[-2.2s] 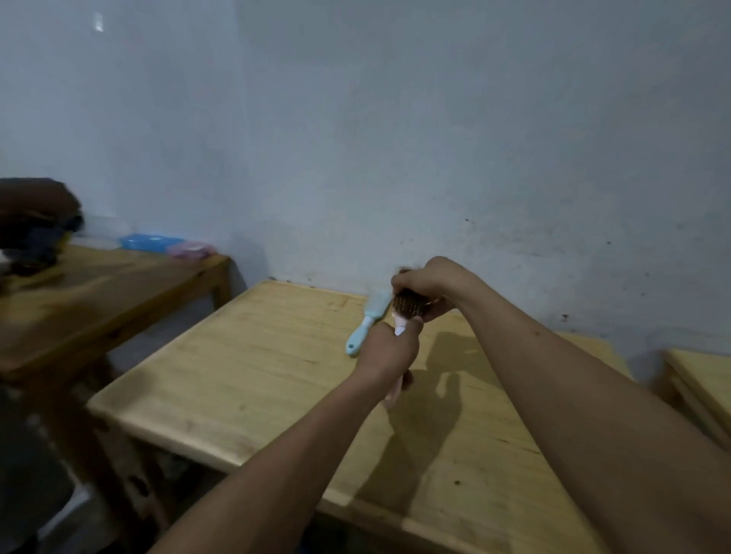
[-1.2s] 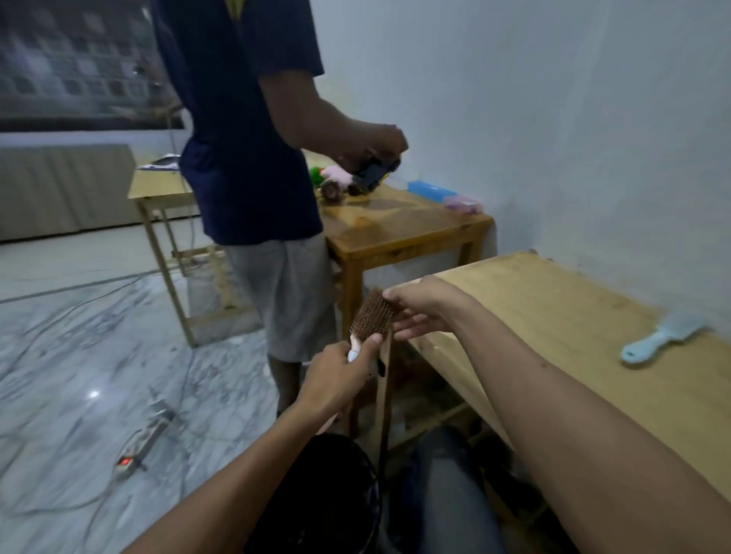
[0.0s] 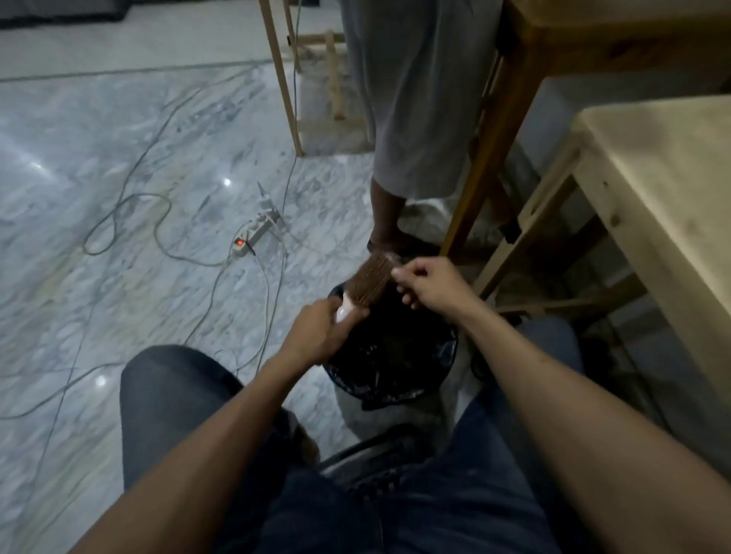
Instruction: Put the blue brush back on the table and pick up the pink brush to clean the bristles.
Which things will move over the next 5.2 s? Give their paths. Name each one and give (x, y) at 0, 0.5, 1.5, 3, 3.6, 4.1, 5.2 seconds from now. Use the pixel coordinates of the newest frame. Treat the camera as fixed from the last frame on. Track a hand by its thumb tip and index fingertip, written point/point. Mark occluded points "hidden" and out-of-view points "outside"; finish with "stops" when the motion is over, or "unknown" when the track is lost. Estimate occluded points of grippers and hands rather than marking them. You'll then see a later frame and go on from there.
left hand: (367, 307)/(343, 326) (366, 316)/(338, 336) (359, 308)/(339, 321) (345, 297)/(326, 304) (344, 290)/(324, 297) (349, 298)/(332, 304) (341, 298)/(324, 311)
right hand: (396, 271)/(399, 287) (411, 273)/(410, 286) (414, 281)/(411, 274) (420, 311)/(424, 313) (409, 262)/(409, 271) (395, 249)/(403, 254) (401, 252)/(405, 256)

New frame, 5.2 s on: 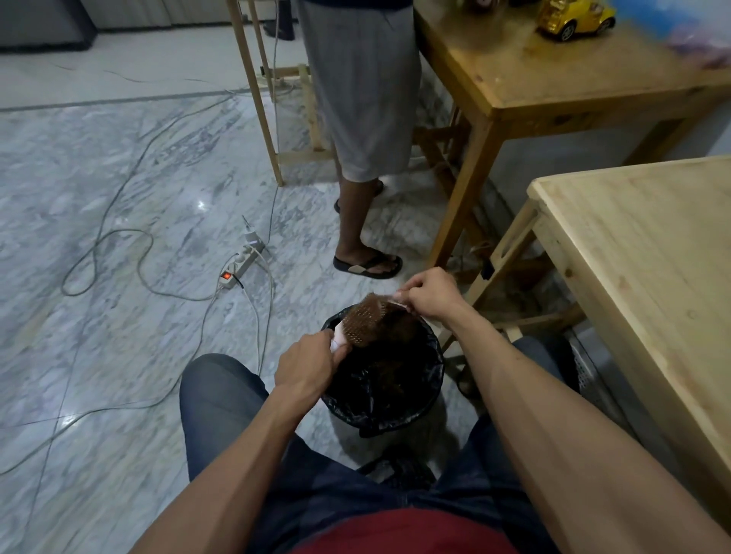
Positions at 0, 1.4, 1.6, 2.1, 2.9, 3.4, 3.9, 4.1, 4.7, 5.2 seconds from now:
pink hairbrush: (351, 330) (336, 319) (331, 316) (343, 313) (354, 305) (342, 304) (326, 310) (354, 308) (340, 305) (336, 296)
clump of brown hair: (370, 320) (358, 314) (352, 310) (365, 311) (374, 305) (366, 309) (356, 314) (374, 315) (374, 317) (381, 324)
left hand: (343, 341)/(328, 354) (331, 330)/(314, 344) (326, 326)/(309, 342) (338, 322)/(318, 337) (345, 318)/(329, 326) (335, 319)/(317, 332) (321, 321)/(302, 337) (345, 321)/(329, 327) (333, 315)/(314, 325) (332, 309)/(312, 323)
right hand: (392, 295)/(397, 300) (404, 298)/(403, 297) (414, 292)/(409, 291) (393, 312)/(399, 318) (380, 288)/(389, 298) (399, 289)/(402, 285) (424, 296)/(421, 302) (385, 283)/(393, 296) (410, 309)/(408, 295) (410, 320)/(414, 324)

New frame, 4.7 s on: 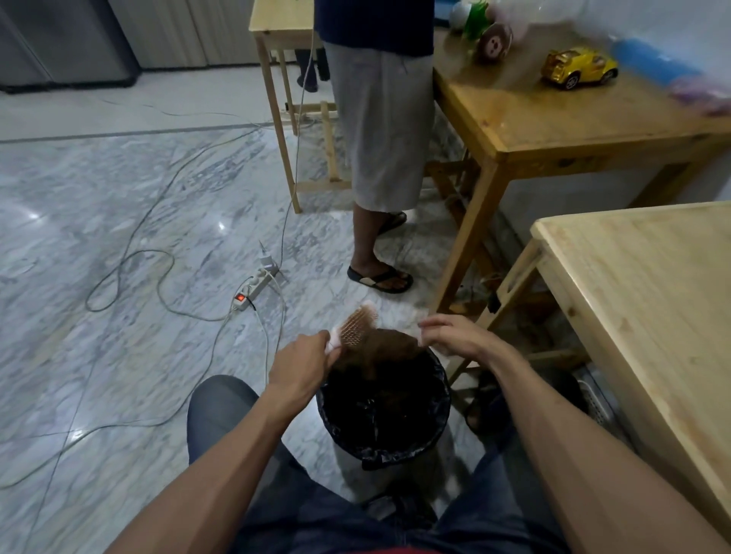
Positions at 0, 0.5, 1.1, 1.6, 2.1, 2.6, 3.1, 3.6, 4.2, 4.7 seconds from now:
pink hairbrush: (346, 334) (343, 325) (348, 319) (357, 317) (370, 322) (357, 319) (348, 309) (373, 311) (374, 319) (338, 311)
clump of brown hair: (379, 347) (386, 354) (389, 352) (386, 343) (391, 346) (396, 367) (384, 355) (386, 358) (384, 368) (383, 365)
left hand: (340, 343)/(321, 353) (338, 337)/(319, 350) (343, 334)/(324, 345) (350, 332)/(333, 340) (365, 336)/(348, 341) (352, 332)/(333, 344) (348, 327)/(331, 341) (364, 329)/(348, 336) (369, 337)/(347, 347) (337, 326)/(321, 335)
right hand: (415, 341)/(414, 326) (415, 351)/(419, 355) (415, 348)/(416, 354) (395, 328)/(400, 337) (388, 319)/(391, 323) (412, 345)/(404, 345) (398, 345)/(404, 350) (383, 320)/(390, 336) (387, 308)/(393, 325) (404, 337)/(400, 340)

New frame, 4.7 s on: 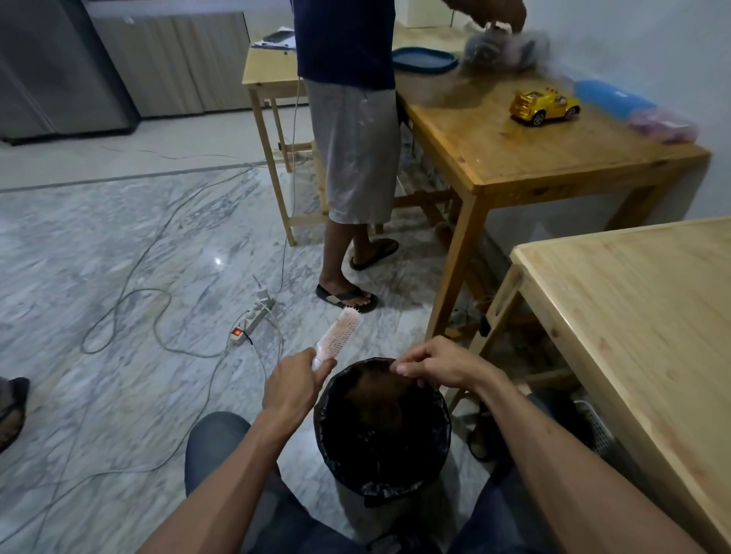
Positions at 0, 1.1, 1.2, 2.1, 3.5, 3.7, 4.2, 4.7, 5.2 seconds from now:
pink hairbrush: (332, 342) (370, 344) (370, 344) (349, 339) (365, 341) (352, 334) (361, 349) (353, 345) (367, 342)
clump of brown hair: (378, 394) (381, 402) (380, 402) (377, 391) (396, 428) stops
left hand: (332, 357)/(317, 367) (360, 366)/(342, 362) (356, 373)/(340, 372) (337, 360)/(326, 358) (342, 374)/(351, 352) (332, 374)/(340, 358) (335, 377)/(346, 361) (341, 365)/(336, 353) (360, 370)/(355, 352)
right hand: (397, 365)/(394, 368) (387, 329)/(392, 349) (395, 339)/(397, 354) (406, 363)/(404, 368) (392, 327)/(393, 335) (402, 343)/(400, 352) (391, 342)/(392, 355) (383, 359)/(382, 341) (382, 339)/(382, 346)

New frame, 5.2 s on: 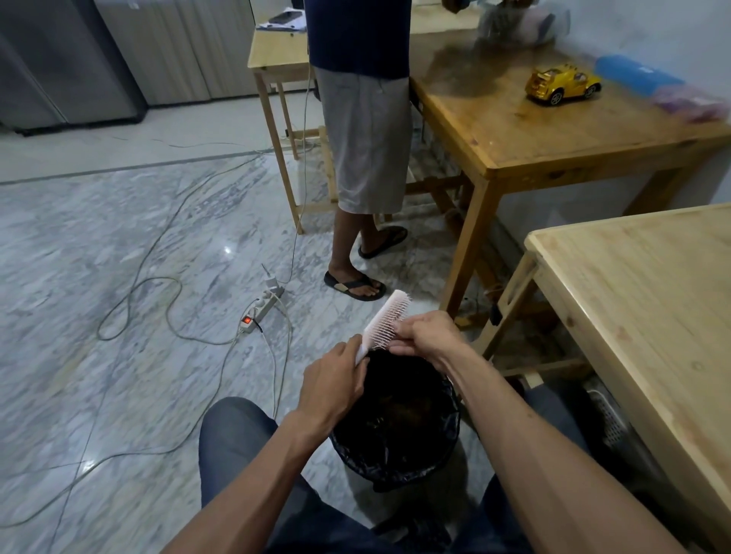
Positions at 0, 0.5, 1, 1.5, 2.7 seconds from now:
pink hairbrush: (376, 330) (376, 325) (397, 324) (424, 271) outside
left hand: (368, 359)/(363, 340) (373, 348)/(371, 362) (385, 369)/(381, 371) (413, 329)/(405, 307) outside
right hand: (390, 327)/(390, 335) (404, 320)/(399, 325) (407, 297)/(403, 300) (440, 237)/(441, 234) outside

